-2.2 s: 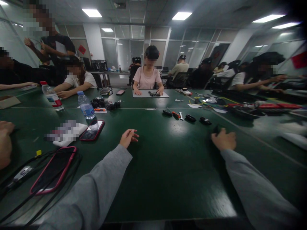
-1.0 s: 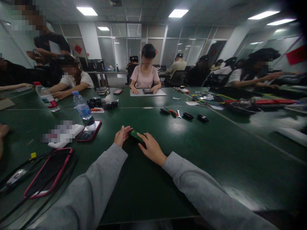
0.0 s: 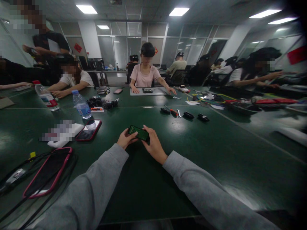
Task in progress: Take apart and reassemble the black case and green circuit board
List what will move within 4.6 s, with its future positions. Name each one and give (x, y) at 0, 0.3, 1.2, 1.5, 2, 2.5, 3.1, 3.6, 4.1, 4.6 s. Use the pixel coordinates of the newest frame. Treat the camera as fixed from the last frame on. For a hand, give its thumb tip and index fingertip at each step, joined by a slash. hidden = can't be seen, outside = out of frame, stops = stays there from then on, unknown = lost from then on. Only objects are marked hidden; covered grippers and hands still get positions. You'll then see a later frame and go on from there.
black plastic case: (139, 134) (140, 134) (142, 133) (153, 130) (151, 129) (141, 135) (143, 133) (150, 132) stops
green circuit board: (139, 133) (140, 134) (140, 137) (147, 130) (142, 135) (136, 140) (137, 138) (138, 136) stops
left hand: (137, 133)/(134, 129) (137, 133)/(134, 129) (135, 130)/(137, 130) (130, 126)/(136, 129) (128, 126)/(135, 129) (137, 131)/(138, 131) stops
right hand: (145, 140)/(144, 126) (141, 141)/(146, 126) (145, 134)/(142, 130) (154, 129)/(155, 127) (152, 133)/(156, 126) (143, 138)/(143, 130) (147, 136)/(147, 128) (156, 127)/(153, 128) (152, 131)/(149, 128) (155, 128)/(151, 127)

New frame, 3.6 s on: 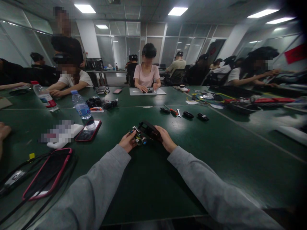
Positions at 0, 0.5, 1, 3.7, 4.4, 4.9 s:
black plastic case: (151, 132) (150, 133) (151, 132) hidden hidden (144, 130)
green circuit board: (138, 136) (139, 137) (139, 137) hidden hidden (144, 128)

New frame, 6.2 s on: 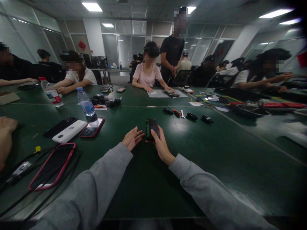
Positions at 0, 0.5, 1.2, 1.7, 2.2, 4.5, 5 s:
black plastic case: (153, 128) (144, 133) (155, 128) (153, 134) (155, 135) (155, 135) (184, 131)
green circuit board: (148, 129) (145, 131) (141, 133) (141, 133) (139, 132) hidden hidden
right hand: (153, 131)/(155, 124) (146, 138)/(146, 127) (159, 127)/(155, 127) (157, 130)/(155, 130) (142, 145)/(134, 133) unknown

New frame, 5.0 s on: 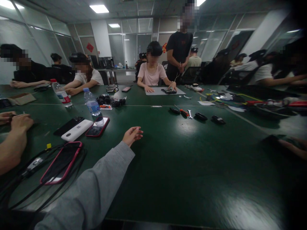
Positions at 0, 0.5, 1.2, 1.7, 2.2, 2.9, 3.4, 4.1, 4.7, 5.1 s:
black plastic case: (189, 134) (220, 131) (144, 134) (139, 134) (144, 136) (148, 134) (161, 128) (160, 131) (159, 135) (159, 135)
green circuit board: hidden hidden (144, 132) hidden hidden (142, 139) (143, 132) (142, 132) (143, 132) (145, 129)
left hand: (139, 129)/(140, 128) (140, 129)/(141, 129) (140, 128)/(137, 127) (132, 125)/(140, 127) (136, 127)/(147, 130) (146, 132)/(143, 130) (141, 130)/(143, 129) (140, 129)/(142, 128) (141, 129)/(143, 128) (140, 127)/(145, 127)

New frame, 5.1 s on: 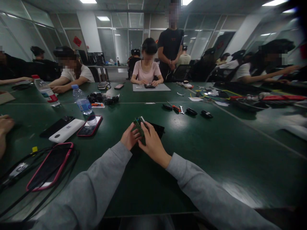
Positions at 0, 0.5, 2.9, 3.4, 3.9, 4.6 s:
black plastic case: (155, 130) (155, 130) (155, 130) (155, 130) (195, 115) (139, 134)
green circuit board: (140, 125) (151, 121) hidden hidden (194, 113) hidden
left hand: (134, 123)/(139, 123) (147, 134)/(145, 122) (139, 131)/(141, 128) (139, 131)/(141, 128) (141, 130)/(140, 127) (133, 123)/(139, 124)
right hand: (141, 140)/(140, 123) (150, 128)/(152, 119) unknown

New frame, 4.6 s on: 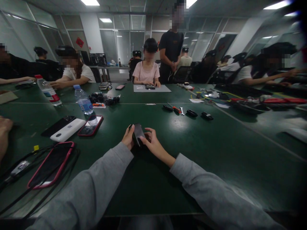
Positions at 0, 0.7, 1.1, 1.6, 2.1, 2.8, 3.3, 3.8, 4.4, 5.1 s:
black plastic case: (139, 134) (140, 136) (141, 132) (146, 129) (144, 131) (149, 130) (149, 134) stops
green circuit board: hidden hidden (135, 136) (137, 134) (136, 136) (136, 134) (135, 134) (134, 132) (148, 130) (153, 123)
left hand: (133, 124)/(140, 125) (131, 125)/(145, 130) (131, 125)/(143, 128) (130, 125)/(142, 128) (132, 125)/(141, 127) (129, 125)/(139, 129) (128, 124)/(138, 127) (125, 123)/(137, 125) (147, 132)/(143, 121) (137, 129)/(136, 119)
right hand: (143, 137)/(146, 129) (141, 142)/(141, 129) (146, 136)/(146, 127) (149, 133)/(149, 124) (147, 135)/(147, 124) (152, 130)/(150, 128) (151, 130)/(149, 129) (154, 133)/(151, 128) (147, 138)/(152, 121) (153, 125)/(155, 116)

